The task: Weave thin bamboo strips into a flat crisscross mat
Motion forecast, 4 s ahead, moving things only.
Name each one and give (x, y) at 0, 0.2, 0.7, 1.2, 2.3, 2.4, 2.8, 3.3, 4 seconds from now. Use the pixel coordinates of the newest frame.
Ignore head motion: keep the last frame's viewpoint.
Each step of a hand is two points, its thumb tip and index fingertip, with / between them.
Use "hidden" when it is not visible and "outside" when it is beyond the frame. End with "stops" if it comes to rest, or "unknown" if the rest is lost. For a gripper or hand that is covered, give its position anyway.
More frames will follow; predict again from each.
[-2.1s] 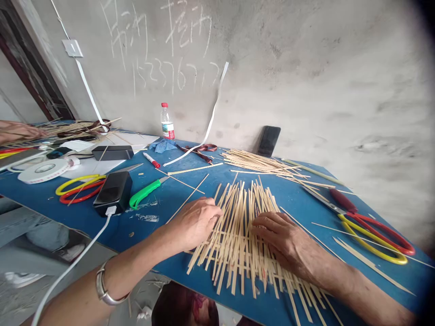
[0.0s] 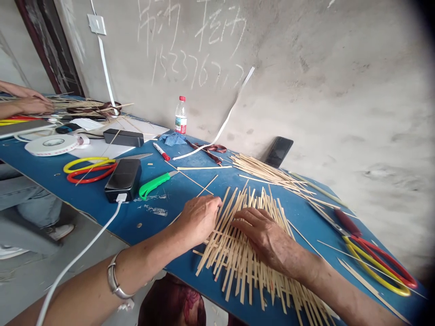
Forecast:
left hand: (215, 206)/(221, 208) (215, 208)/(222, 209) (215, 209)/(221, 212) (217, 189)/(219, 192) (219, 206)/(224, 202) (220, 206)/(224, 202) (228, 201)/(227, 201) (229, 200)/(229, 201) (231, 198)/(228, 201)
right hand: (245, 233)/(230, 230) (244, 233)/(228, 230) (287, 220)/(269, 215) (241, 206)/(234, 206) (230, 201)/(230, 187) (231, 200)/(230, 184) (233, 186)/(231, 180) (239, 188)/(237, 183) (238, 207)/(239, 212)

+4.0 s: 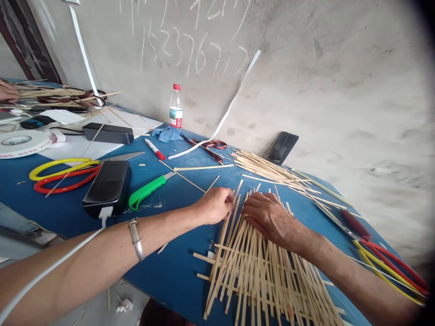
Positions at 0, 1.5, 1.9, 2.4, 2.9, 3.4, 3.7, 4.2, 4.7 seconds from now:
right hand: (246, 216)/(246, 220) (234, 210)/(239, 197) (235, 207)/(240, 195) (245, 194)/(246, 188) (244, 192)/(245, 187) (252, 191)/(247, 187) (252, 197)/(247, 195) (248, 200)/(246, 197) (245, 205)/(248, 198)

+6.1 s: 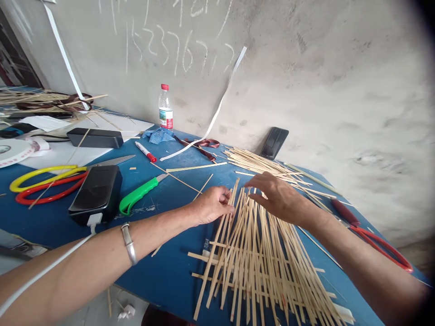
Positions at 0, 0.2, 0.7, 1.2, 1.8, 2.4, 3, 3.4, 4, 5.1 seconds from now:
thin bamboo strip: (216, 244) (216, 243) (215, 244) (211, 241) (210, 241) (211, 243) (207, 238) (205, 236) (207, 235) (203, 224)
left hand: (235, 210)/(232, 203) (235, 209)/(233, 202) (234, 209)/(234, 202) (235, 210)/(233, 202) (232, 211)/(236, 204) (231, 212)/(234, 202) (230, 211)/(236, 204) (232, 214)/(236, 204) (237, 215)/(235, 213) (242, 215)/(234, 213)
right hand: (250, 194)/(243, 190) (250, 199)/(250, 205) (241, 200)/(242, 204) (238, 193)/(234, 193) (249, 201)/(246, 199) (242, 200)/(233, 197) (240, 203)/(231, 197) (240, 206)/(234, 192) (247, 207)/(240, 207) (239, 230)/(237, 238)

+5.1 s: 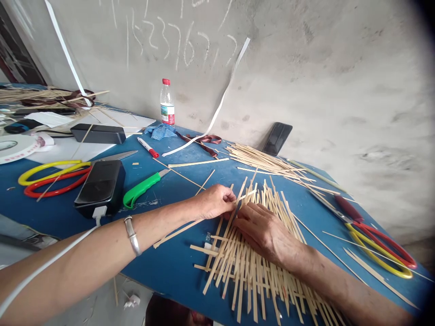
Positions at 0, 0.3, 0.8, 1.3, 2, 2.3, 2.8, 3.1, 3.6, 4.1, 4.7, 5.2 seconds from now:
left hand: (244, 209)/(236, 208) (244, 205)/(236, 207) (238, 208)/(237, 206) (233, 207)/(233, 207) stops
right hand: (240, 224)/(239, 231) (239, 223)/(233, 229) (243, 225)/(237, 228) (244, 230)/(233, 231) (245, 225)/(229, 224) (258, 231)/(245, 233) (255, 239)/(243, 242) (244, 238)/(236, 238) (250, 259)/(239, 253) (249, 258)/(230, 251) (252, 261)/(235, 250) (260, 253)/(243, 250)

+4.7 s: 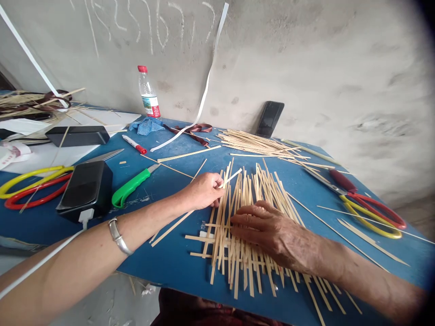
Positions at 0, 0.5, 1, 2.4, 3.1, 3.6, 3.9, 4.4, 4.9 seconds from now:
right hand: (247, 243)/(230, 235) (253, 234)/(238, 234) (246, 247)/(226, 239) (260, 230)/(243, 228) (266, 243)/(242, 236) (253, 241)/(237, 232) (250, 239)/(235, 228) (259, 231)/(237, 222) (266, 239)/(241, 232)

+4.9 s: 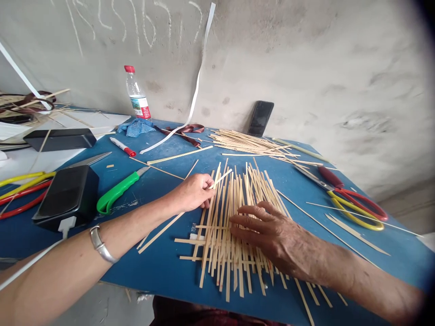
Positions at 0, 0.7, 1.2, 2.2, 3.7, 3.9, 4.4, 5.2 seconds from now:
right hand: (256, 239)/(231, 233) (262, 244)/(242, 240) (262, 253)/(241, 242) (261, 250)/(242, 236) (273, 238)/(253, 232) (269, 233)/(251, 230) (279, 228)/(248, 226) (282, 217)/(259, 212)

